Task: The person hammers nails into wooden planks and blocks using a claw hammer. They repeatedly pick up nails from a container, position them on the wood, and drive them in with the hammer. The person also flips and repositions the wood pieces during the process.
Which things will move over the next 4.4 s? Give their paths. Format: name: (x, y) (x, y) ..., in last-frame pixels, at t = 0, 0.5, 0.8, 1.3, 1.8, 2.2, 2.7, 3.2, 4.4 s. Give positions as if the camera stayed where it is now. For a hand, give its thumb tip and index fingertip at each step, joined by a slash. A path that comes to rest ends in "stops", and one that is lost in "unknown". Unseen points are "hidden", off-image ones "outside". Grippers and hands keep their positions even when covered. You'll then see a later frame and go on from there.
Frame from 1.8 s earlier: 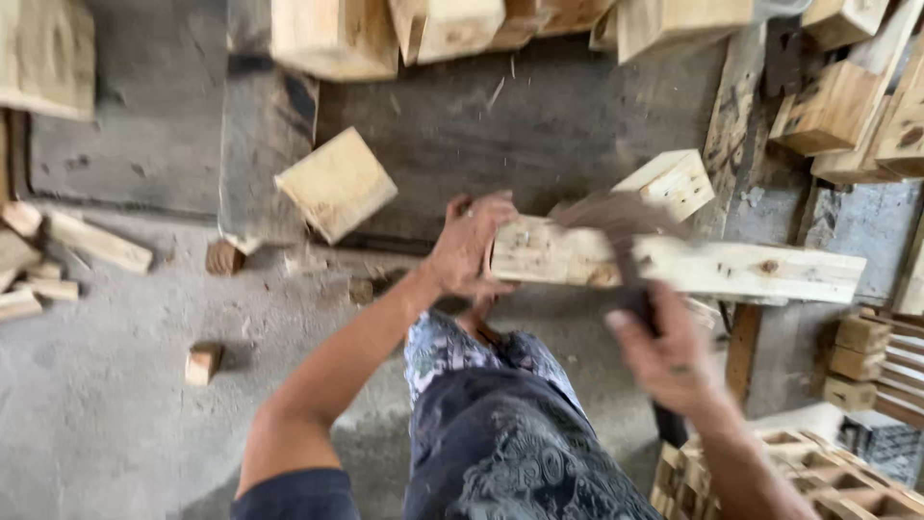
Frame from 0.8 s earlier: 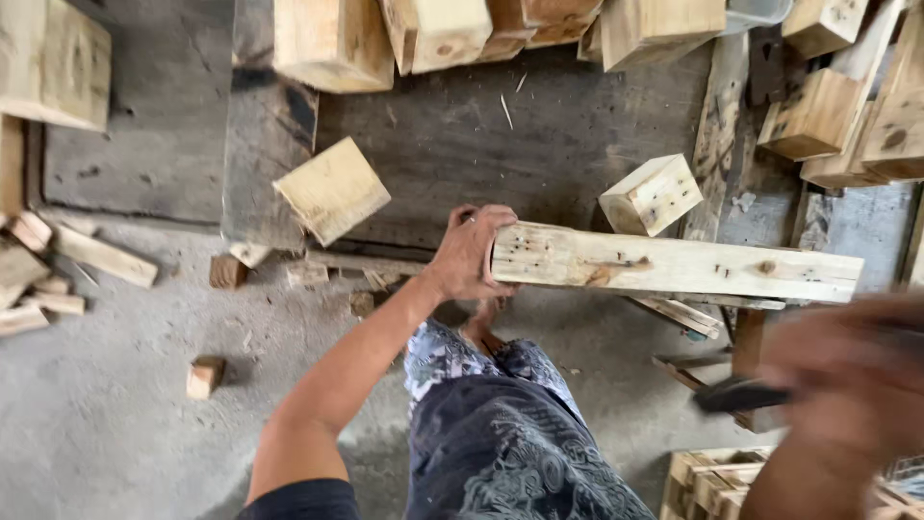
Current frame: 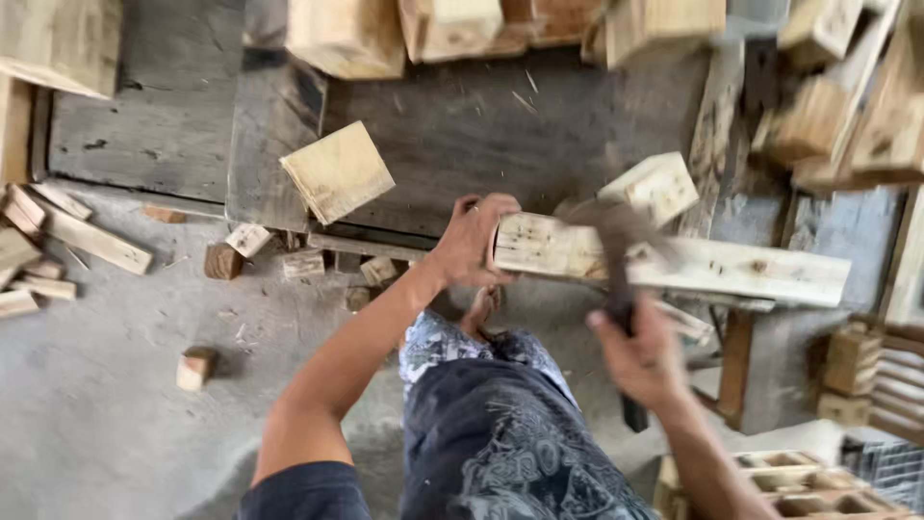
claw hammer: (618, 274) (589, 300) (663, 366) (645, 412) (683, 421) (711, 393) (679, 409) (717, 402) (775, 373)
long pale wooden plank with end blocks: (671, 263) (673, 264) (673, 266) (673, 266) (628, 271) (694, 279) stops
first few dark nails: hidden hidden hidden hidden hidden hidden outside (711, 146) (736, 265)
left hand: (507, 285)/(514, 212) (501, 269)/(505, 190) (444, 263)/(410, 193) (658, 294)/(694, 223) (611, 286)/(661, 248) (702, 189)/(700, 143) (646, 1)/outside (719, 137)/(725, 125) (735, 276)/(738, 262)
right hand: (599, 313)/(619, 313) (578, 334)/(595, 334) (635, 383)/(641, 387) (637, 429)/(649, 433) (673, 437)/(681, 442) (690, 404)/(692, 414) (656, 411)/(662, 421) (695, 412)/(697, 418) (750, 387)/(750, 389)

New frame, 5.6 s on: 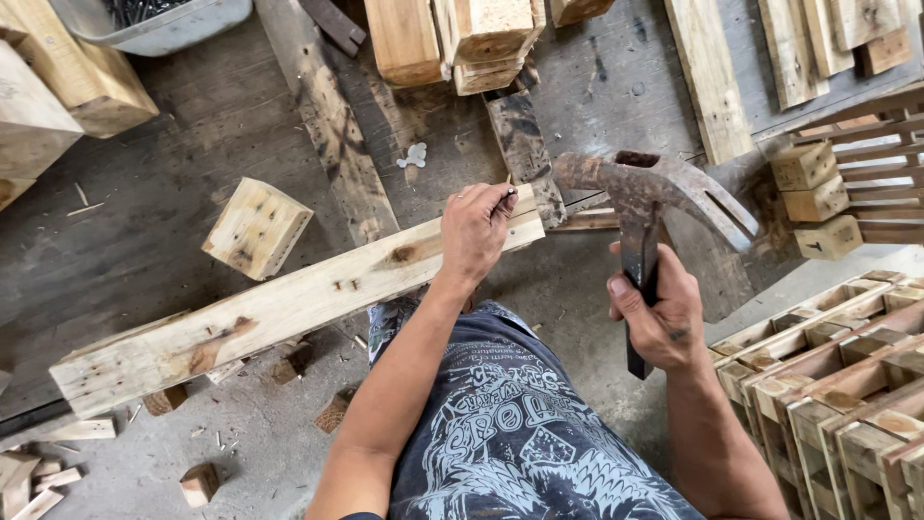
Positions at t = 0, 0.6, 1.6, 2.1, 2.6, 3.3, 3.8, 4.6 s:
claw hammer: (638, 234) (642, 213) (709, 191) (687, 186) (818, 145) (596, 247) (602, 234) (628, 255)
left hand: (514, 198)/(509, 191) (502, 213)/(509, 199) (514, 262)/(480, 200) (514, 268)/(480, 211) (512, 262)/(483, 211) stops
right hand: (612, 278)/(615, 256) (615, 266)/(634, 225) (668, 253)/(692, 212) (654, 245)/(672, 211) (707, 240)/(733, 198) (594, 268)/(604, 240) (610, 272)/(623, 255) (621, 288)/(637, 271)

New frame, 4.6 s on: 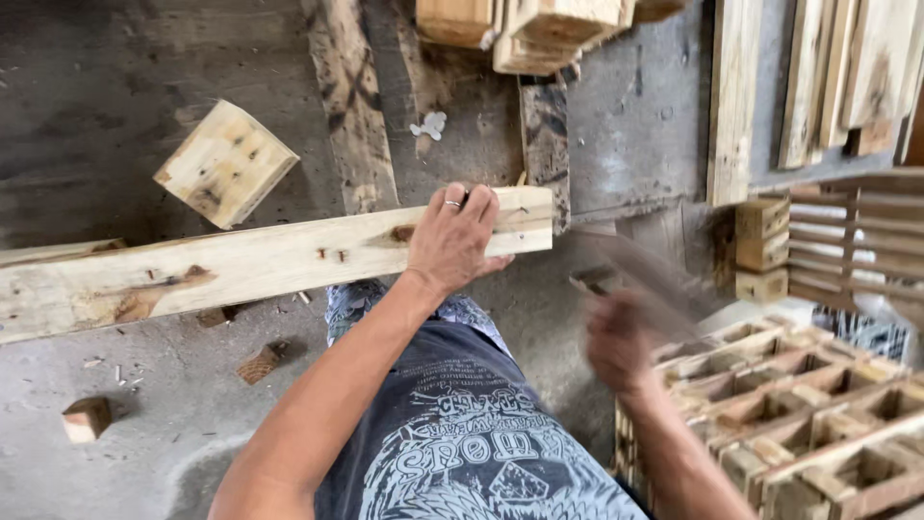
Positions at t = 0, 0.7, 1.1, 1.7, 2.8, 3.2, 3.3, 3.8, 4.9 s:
claw hammer: (621, 282) (731, 265) (708, 377) (588, 340) (582, 284) (588, 274) (599, 299) (643, 270) (558, 214)
long pale wooden plank with end blocks: (282, 259) (276, 255) (276, 253) (272, 246) (256, 230) (255, 224) (257, 227) (252, 222) (252, 214)
left hand: (505, 257)/(489, 197) (507, 256)/(488, 190) (489, 253)/(489, 180) (480, 243)/(483, 176) (473, 231)/(481, 163) (472, 227)/(479, 159) (473, 235)/(480, 165) (472, 235)/(475, 162) (468, 225)/(470, 167)
right hand: (607, 312)/(626, 299) (667, 323)/(682, 311) (658, 364)/(666, 358) (574, 272)/(590, 281) (590, 242)/(600, 242) (595, 233)/(607, 231) (591, 229)/(607, 225) (618, 294)/(619, 278) (570, 237)/(588, 228)

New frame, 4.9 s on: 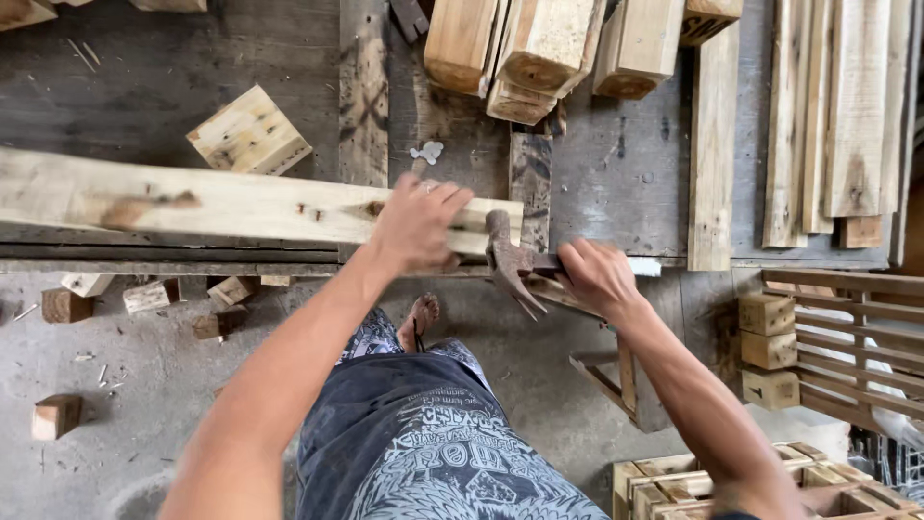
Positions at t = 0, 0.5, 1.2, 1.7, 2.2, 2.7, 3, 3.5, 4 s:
claw hammer: (541, 263) (776, 421) (594, 300) (543, 297) (542, 299) (550, 318) (564, 326) (582, 323) (559, 308)
long pale wooden plank with end blocks: (263, 207) (267, 210) (276, 217) (278, 220) (283, 224) (283, 229) (269, 225) (302, 258) (299, 240)
wooden block with nail holes: (248, 134) (248, 134) (248, 134) (248, 134) (248, 134) (248, 134) (248, 134) (248, 134) (281, 152)
left hand: (455, 259)/(464, 206) (462, 276)/(470, 206) (468, 275)/(477, 208) (465, 286)/(478, 215) (467, 293)/(483, 224) (473, 283)/(487, 215) (461, 272)/(485, 200) (447, 297)/(462, 219) (286, 158)/(289, 129)
right hand: (551, 287)/(568, 280) (708, 388)/(733, 353) (567, 323)/(570, 318) (545, 318)/(556, 316) (529, 316)/(545, 310) (530, 329)/(550, 327) (538, 341)/(551, 343) (550, 335)/(559, 340) (526, 321)/(536, 323)

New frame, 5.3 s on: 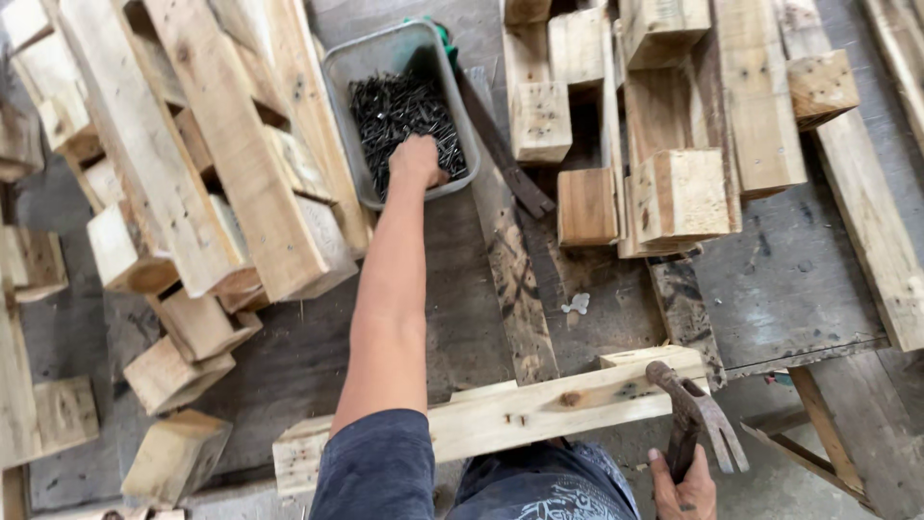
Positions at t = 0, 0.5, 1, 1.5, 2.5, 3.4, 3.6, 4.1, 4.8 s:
claw hammer: (684, 433) (677, 440) (679, 421) (710, 449) outside outside outside (630, 519) (635, 518)
long pale wooden plank with end blocks: (498, 419) (498, 419) (498, 419) (498, 419) (485, 396) (499, 403) stops
few dark nails: hidden (401, 134) (393, 144) (452, 345) hidden (472, 372) (492, 393) (509, 408) (510, 406)
left hand: (441, 162)/(429, 144) (418, 133)/(413, 130) (389, 114)/(398, 115) (461, 347)/(463, 329) (461, 352)/(450, 362) (482, 378)/(477, 374) (500, 402)/(497, 392) (518, 414)/(513, 409) (514, 408)/(513, 405)
right hand: (654, 453)/(670, 451) (645, 450)/(658, 446) (646, 432)/(656, 433) (675, 468)/(688, 467) outside outside outside outside outside/(608, 504)

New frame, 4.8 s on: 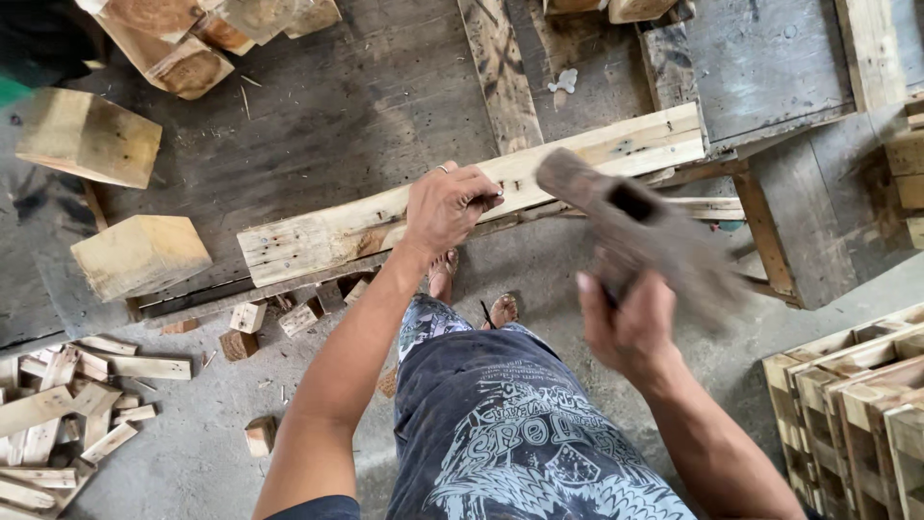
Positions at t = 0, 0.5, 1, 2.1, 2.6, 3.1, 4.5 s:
claw hammer: (624, 253) (616, 286) (604, 323) (605, 309) (611, 299) (600, 275) (560, 232)
left hand: (494, 201)/(492, 197) (460, 245)/(442, 155) (442, 245)/(428, 180) (441, 254)/(427, 189) (449, 252)/(431, 185) (455, 248)/(436, 187) (470, 235)/(444, 177)
right hand: (574, 272)/(596, 249) (595, 309)/(602, 308) (585, 342)/(590, 338) (585, 327)/(592, 321) (592, 320)/(599, 312) (582, 299)/(592, 284) (585, 266)/(583, 232)

